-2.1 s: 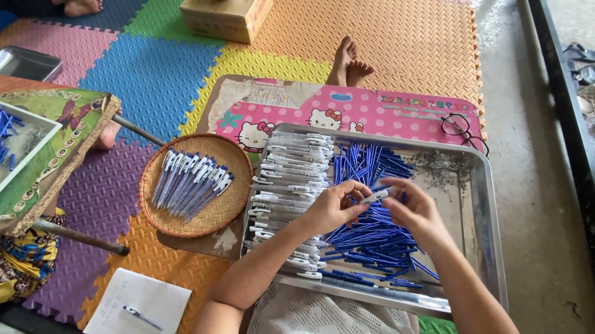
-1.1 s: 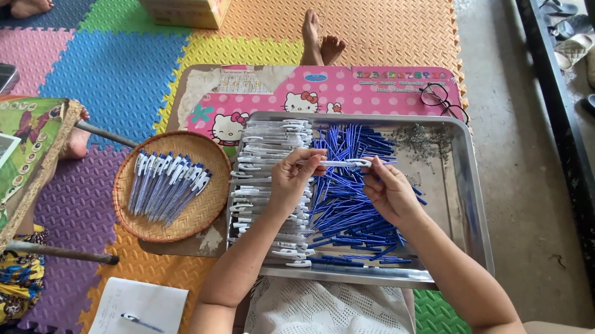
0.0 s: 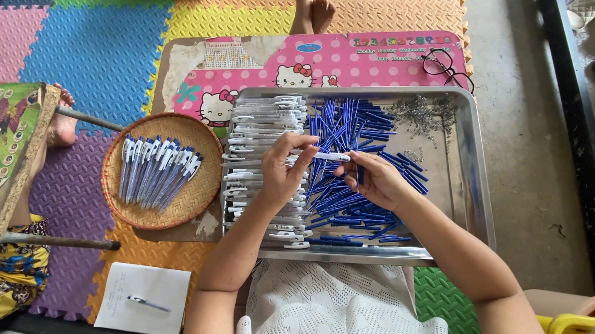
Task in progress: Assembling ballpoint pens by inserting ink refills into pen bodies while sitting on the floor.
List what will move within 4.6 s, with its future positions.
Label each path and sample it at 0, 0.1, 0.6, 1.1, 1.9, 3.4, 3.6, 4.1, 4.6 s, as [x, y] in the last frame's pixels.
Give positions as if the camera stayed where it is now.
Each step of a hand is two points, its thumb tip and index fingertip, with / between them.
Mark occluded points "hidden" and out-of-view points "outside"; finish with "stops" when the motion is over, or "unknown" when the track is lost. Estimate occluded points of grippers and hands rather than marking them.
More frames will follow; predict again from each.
clear pen barrel with white clip: [318, 155] [317, 155] [333, 144] [356, 164] [331, 164] [342, 156] [353, 166] [362, 168] [364, 167]
thin blue ink refill: [358, 172] [357, 172] [391, 145] [404, 143] [410, 139] [422, 121] [442, 119] [438, 128] [402, 135]
left hand: [315, 148]/[317, 139] [311, 146]/[314, 137] [301, 139]/[302, 134] [342, 186]/[349, 174] [325, 192]/[345, 180] [333, 181]/[347, 169] [339, 187]/[352, 174] [346, 187]/[354, 175] [350, 186]/[357, 174]
right hand: [354, 154]/[337, 156] [353, 154]/[338, 157] [383, 152]/[368, 148] [394, 154]/[383, 150] [388, 161]/[389, 150] [422, 124]/[427, 95] [442, 120]/[441, 101] [444, 126]/[441, 119] [399, 143]/[413, 111]

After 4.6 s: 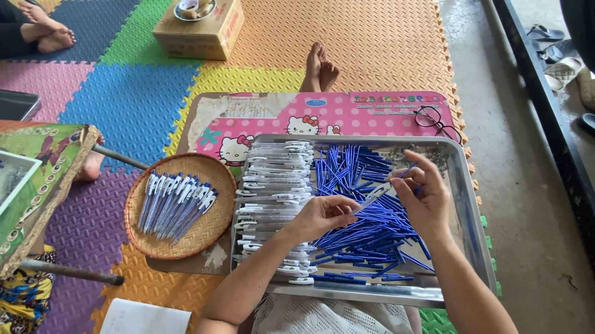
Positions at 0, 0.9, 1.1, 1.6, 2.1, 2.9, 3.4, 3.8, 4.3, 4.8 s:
clear pen barrel with white clip: [365, 203] [340, 175] [342, 177] [356, 193] [365, 201] [372, 207] [373, 212] [372, 205] [365, 208] [368, 199]
blue pen plunger: hidden [356, 195] [360, 194] [412, 180] [414, 180] [398, 189] [394, 189] [391, 189] [390, 198] [388, 185]
left hand: [353, 220]/[360, 210] [343, 202]/[337, 190] [344, 203]/[340, 190] [351, 213]/[353, 200] [354, 218]/[358, 207] [357, 229]/[363, 216] [362, 241]/[366, 224] [359, 224]/[360, 213] [353, 215]/[356, 208] [356, 218]/[357, 212]
right hand: [396, 182]/[406, 155] [358, 199]/[355, 185] [367, 195]/[360, 186] [423, 182]/[422, 172] [423, 182]/[423, 171] [402, 186]/[387, 185] [393, 208]/[393, 181] [361, 208]/[358, 183] [397, 192]/[363, 205] [359, 205]/[359, 186]

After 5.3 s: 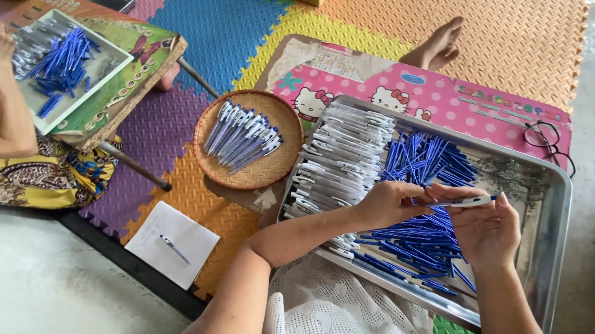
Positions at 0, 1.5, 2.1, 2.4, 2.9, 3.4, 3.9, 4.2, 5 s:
clear pen barrel with white clip: [457, 203] [447, 201] [448, 202] [455, 201] [329, 158] [249, 137] hidden hidden hidden
left hand: [427, 214]/[434, 201] [428, 211]/[434, 204] [425, 207]/[434, 201] [431, 212]/[436, 205] [336, 161]/[340, 153] [266, 140]/[261, 127] [467, 209]/[470, 205] [471, 220]/[469, 211] [442, 213]/[442, 208]
right hand: [498, 196]/[446, 191] [498, 195]/[487, 193] [497, 196]/[471, 189] [463, 201]/[453, 183] [489, 200]/[490, 175] [531, 187]/[527, 180] [525, 202]/[526, 195] [504, 220]/[506, 212] [495, 225]/[495, 215]

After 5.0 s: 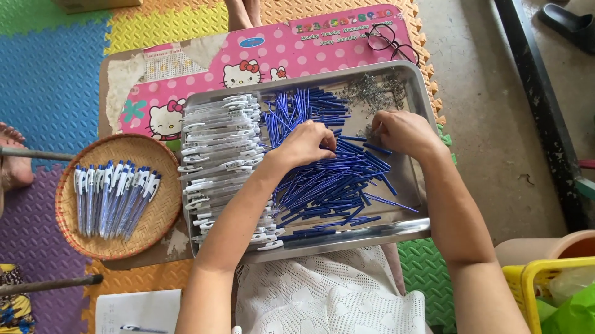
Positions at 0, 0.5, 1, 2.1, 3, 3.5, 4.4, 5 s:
clear pen barrel with white clip: hidden hidden hidden hidden [228, 166] [253, 168] [273, 176] [302, 208]
thin blue ink refill: hidden hidden [344, 156] [349, 157] [340, 131] [346, 149] [330, 161] [300, 212]
small metal spring: [377, 130] [346, 116] [281, 151] [297, 159] [317, 133] hidden hidden hidden
left hand: [335, 154]/[333, 149] [340, 122]/[338, 118] [274, 155]/[280, 148] [286, 169]/[293, 158] [236, 166]/[230, 163] [268, 164]/[263, 157] [289, 177]/[285, 167] [314, 197]/[317, 177]
right hand: [381, 138]/[378, 128] [356, 131]/[354, 115] [338, 162]/[336, 157] [337, 157]/[331, 153] [353, 132]/[347, 138] [342, 153]/[337, 147] [331, 161]/[325, 161] [325, 163]/[309, 142]

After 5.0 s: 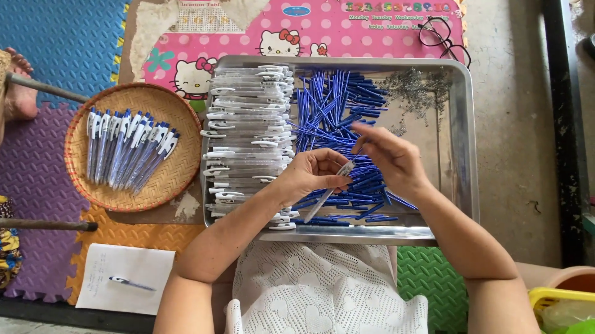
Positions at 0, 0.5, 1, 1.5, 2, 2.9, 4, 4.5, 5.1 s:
clear pen barrel with white clip: [328, 192] [295, 151] [307, 152] [320, 158] [315, 153] [334, 182] [337, 176] [347, 164] [341, 164]
thin blue ink refill: [325, 196] [293, 167] hidden hidden hidden hidden hidden hidden hidden
blue pen plunger: hidden [390, 130] [372, 138] [359, 158] [349, 159] [375, 145] [359, 157] hidden hidden
left hand: [344, 183]/[349, 163] [298, 131]/[299, 119] [316, 144]/[324, 129] [341, 170]/[341, 157] [336, 160]/[337, 151] [349, 182]/[363, 174] [349, 180]/[356, 182] [350, 178]/[365, 171] [344, 174]/[357, 176]
right hand: [365, 150]/[353, 125] [391, 134]/[394, 127] [379, 139]/[378, 130] [368, 163]/[367, 154] [352, 169]/[344, 156] [387, 136]/[376, 135] [361, 147]/[352, 147] [369, 142]/[362, 140] [361, 146]/[358, 141]

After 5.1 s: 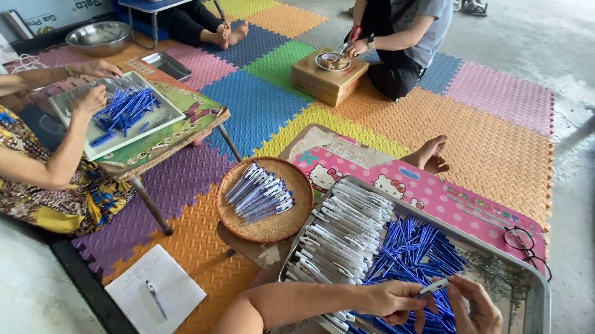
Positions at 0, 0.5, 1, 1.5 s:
right hand: [447, 286]/[444, 281] [458, 283]/[455, 280] [456, 277]/[449, 286] [457, 283]/[450, 286]

